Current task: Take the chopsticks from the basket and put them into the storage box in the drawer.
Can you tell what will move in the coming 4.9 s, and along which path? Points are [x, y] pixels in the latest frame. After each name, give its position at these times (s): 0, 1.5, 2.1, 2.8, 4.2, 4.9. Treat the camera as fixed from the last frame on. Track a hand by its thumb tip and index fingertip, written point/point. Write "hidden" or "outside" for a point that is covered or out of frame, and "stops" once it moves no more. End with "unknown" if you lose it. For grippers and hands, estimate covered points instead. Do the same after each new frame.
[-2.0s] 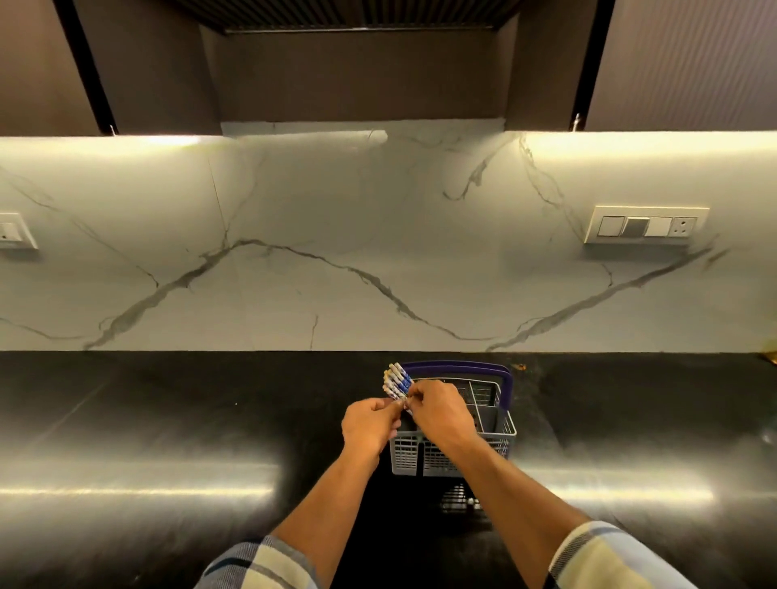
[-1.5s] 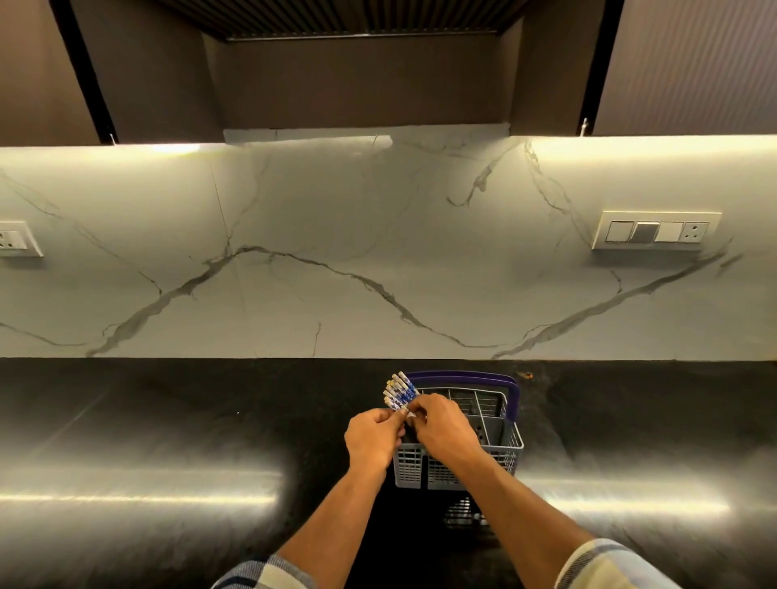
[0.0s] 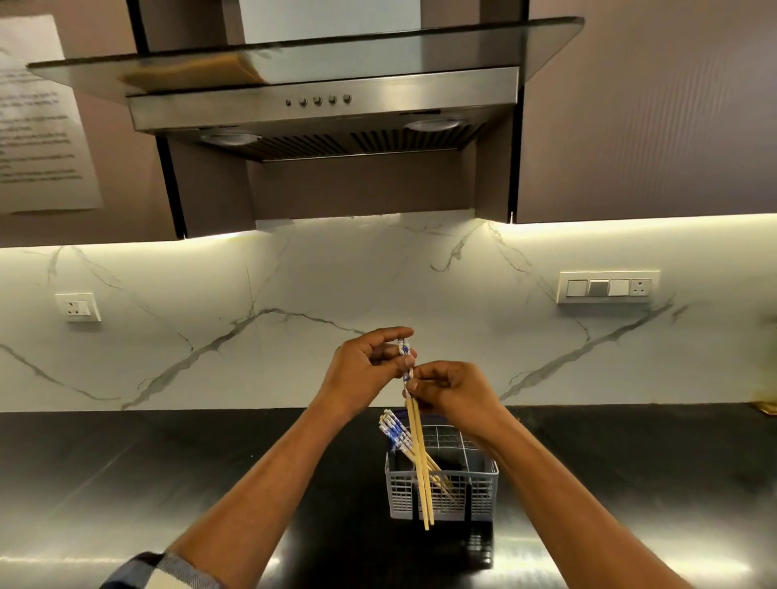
pair of wooden chopsticks with blue-white tops: [416, 437] outside outside outside stops
left hand: [408, 360]/[410, 331] outside outside/[402, 582] outside/[371, 586] outside outside
right hand: [411, 387]/[405, 386] outside outside outside outside outside

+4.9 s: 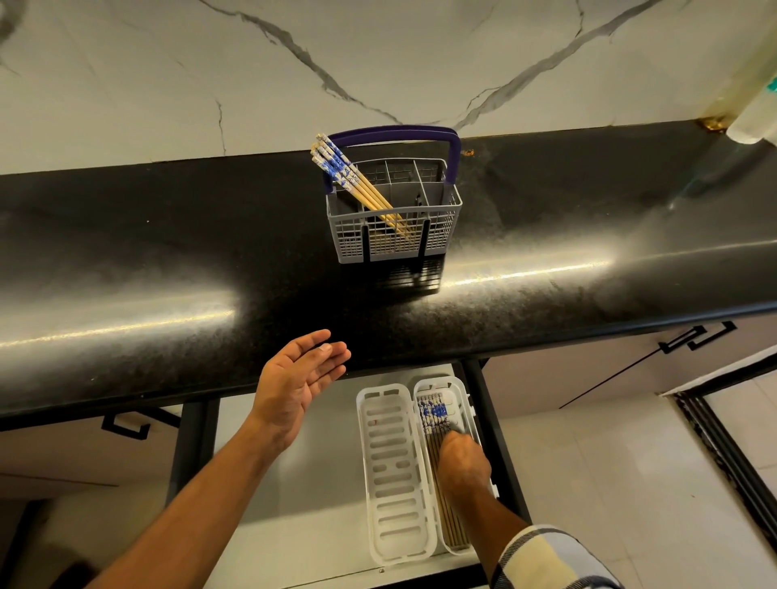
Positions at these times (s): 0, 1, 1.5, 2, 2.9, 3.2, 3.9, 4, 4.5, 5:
pair of wooden chopsticks with blue-white tops: [448, 461] [455, 484] hidden hidden hidden hidden hidden hidden hidden hidden
pair of wooden chopsticks with blue-white tops: hidden hidden hidden hidden [365, 188] [366, 185] [349, 83] [349, 75] [374, 82] [375, 100]
left hand: [324, 350]/[330, 333] [294, 261]/[305, 246] [302, 182]/[307, 179] [289, 173]/[295, 170] [257, 175]/[264, 175] [250, 180]/[259, 179] outside outside outside outside
right hand: [439, 456]/[446, 448] [550, 268]/[541, 255] [382, 124]/[367, 126] [354, 181]/[357, 185] [355, 182]/[361, 186] [357, 179]/[358, 184] [342, 46]/[342, 60] [342, 29]/[340, 43] [364, 26]/[365, 52] [362, 36]/[370, 67]

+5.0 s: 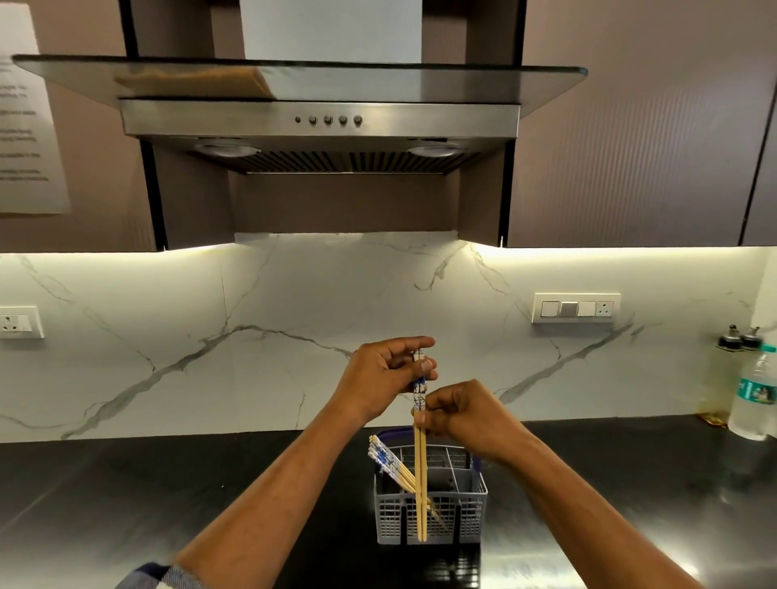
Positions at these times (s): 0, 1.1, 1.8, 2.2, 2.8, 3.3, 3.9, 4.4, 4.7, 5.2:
pair of wooden chopsticks with blue-white tops: [420, 446] outside outside outside outside outside outside outside outside hidden
left hand: [427, 364]/[433, 340] outside outside outside outside outside outside outside outside [318, 441]/[328, 441]
right hand: [414, 415]/[418, 426] outside outside outside outside outside outside outside outside [443, 457]/[440, 469]

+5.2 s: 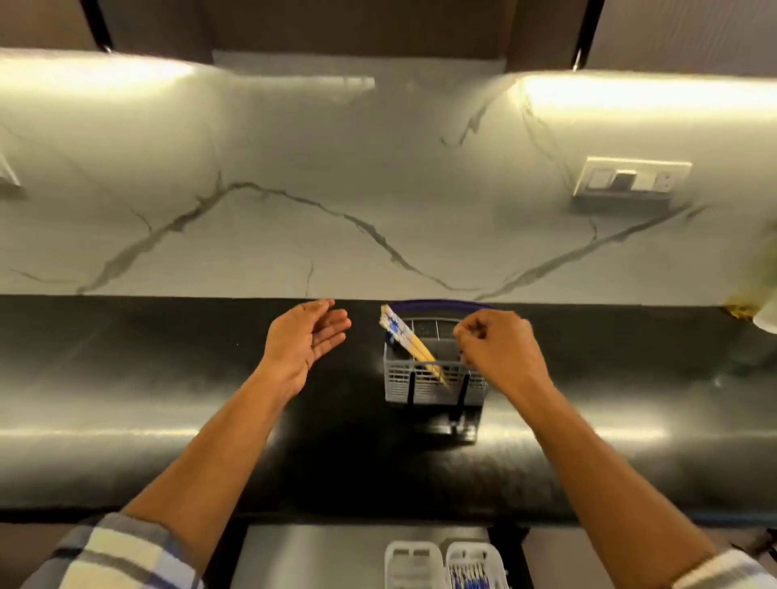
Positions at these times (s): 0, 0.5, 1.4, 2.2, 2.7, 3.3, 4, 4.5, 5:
pair of wooden chopsticks with blue-white tops: hidden hidden [409, 299] [387, 333] [404, 467] outside outside outside outside
left hand: [325, 304]/[337, 304] [363, 312]/[369, 316] [363, 291]/[371, 290] [408, 270]/[416, 236] [411, 399]/[414, 371] [402, 535]/[404, 504] [370, 555]/[361, 534] [355, 550]/[346, 528] [355, 546]/[347, 529]
right hand: [464, 328]/[458, 339] [397, 347]/[404, 342] [402, 294]/[405, 301] [397, 298]/[401, 304] [415, 456]/[407, 455] outside outside outside outside

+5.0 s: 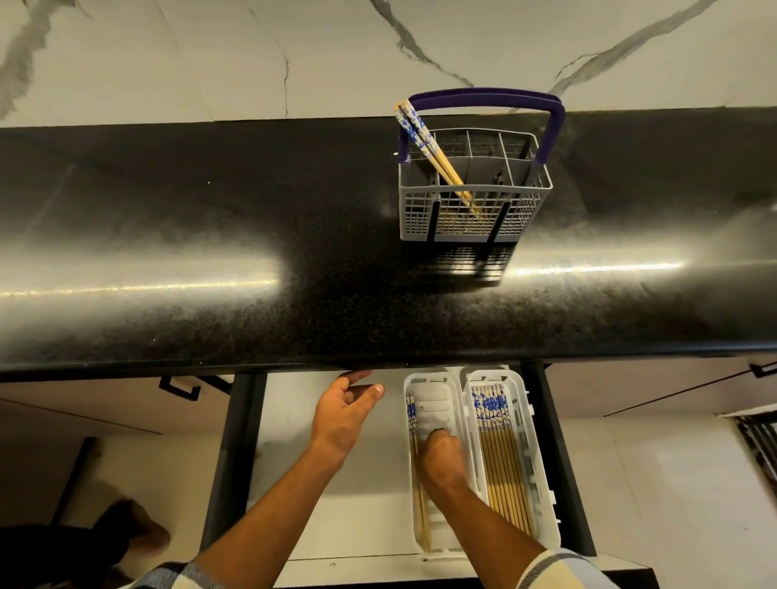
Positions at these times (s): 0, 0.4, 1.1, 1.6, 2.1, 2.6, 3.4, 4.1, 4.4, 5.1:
pair of wooden chopsticks with blue-white tops: hidden hidden hidden [443, 131] [449, 128] outside [464, 278] [443, 437] [433, 447] [432, 469]
left hand: [378, 388]/[368, 373] [365, 321]/[377, 327] [349, 121]/[360, 132] [332, 129]/[347, 140] [334, 122]/[349, 134] outside [429, 166]/[424, 122] [433, 367]/[430, 336] [399, 392]/[393, 378] [372, 389]/[374, 384]
right hand: [428, 449]/[424, 447] [433, 349]/[431, 364] [436, 135]/[433, 146] [429, 142]/[427, 148] [432, 134]/[429, 139] outside [444, 241]/[436, 241] [439, 430]/[432, 427] [432, 446]/[424, 446] [437, 449]/[435, 448]

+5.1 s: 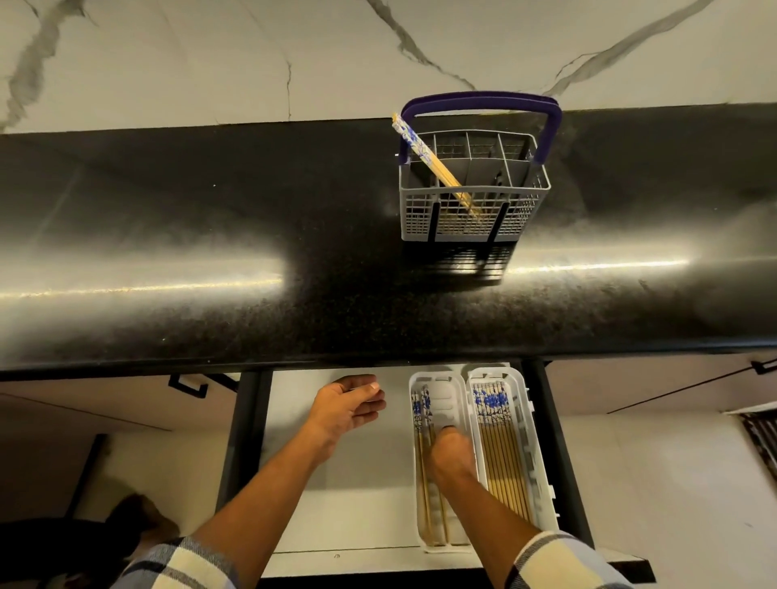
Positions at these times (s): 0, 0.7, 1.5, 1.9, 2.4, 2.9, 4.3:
pair of wooden chopsticks with blue-white tops: [433, 465] [430, 468] [430, 466] [430, 465] [431, 492] hidden hidden
pair of wooden chopsticks with blue-white tops: hidden hidden hidden hidden hidden [442, 162] [459, 100]
left hand: [374, 387]/[376, 382] [370, 389]/[372, 384] [368, 389]/[369, 384] [370, 381]/[372, 378] [391, 265]/[399, 261] [380, 150]/[386, 154] [368, 112]/[371, 112]
right hand: [439, 445]/[437, 444] [434, 450]/[432, 447] [425, 455]/[426, 451] [425, 440]/[428, 439] [474, 254]/[478, 275] [445, 148]/[435, 153] [441, 77]/[437, 93]

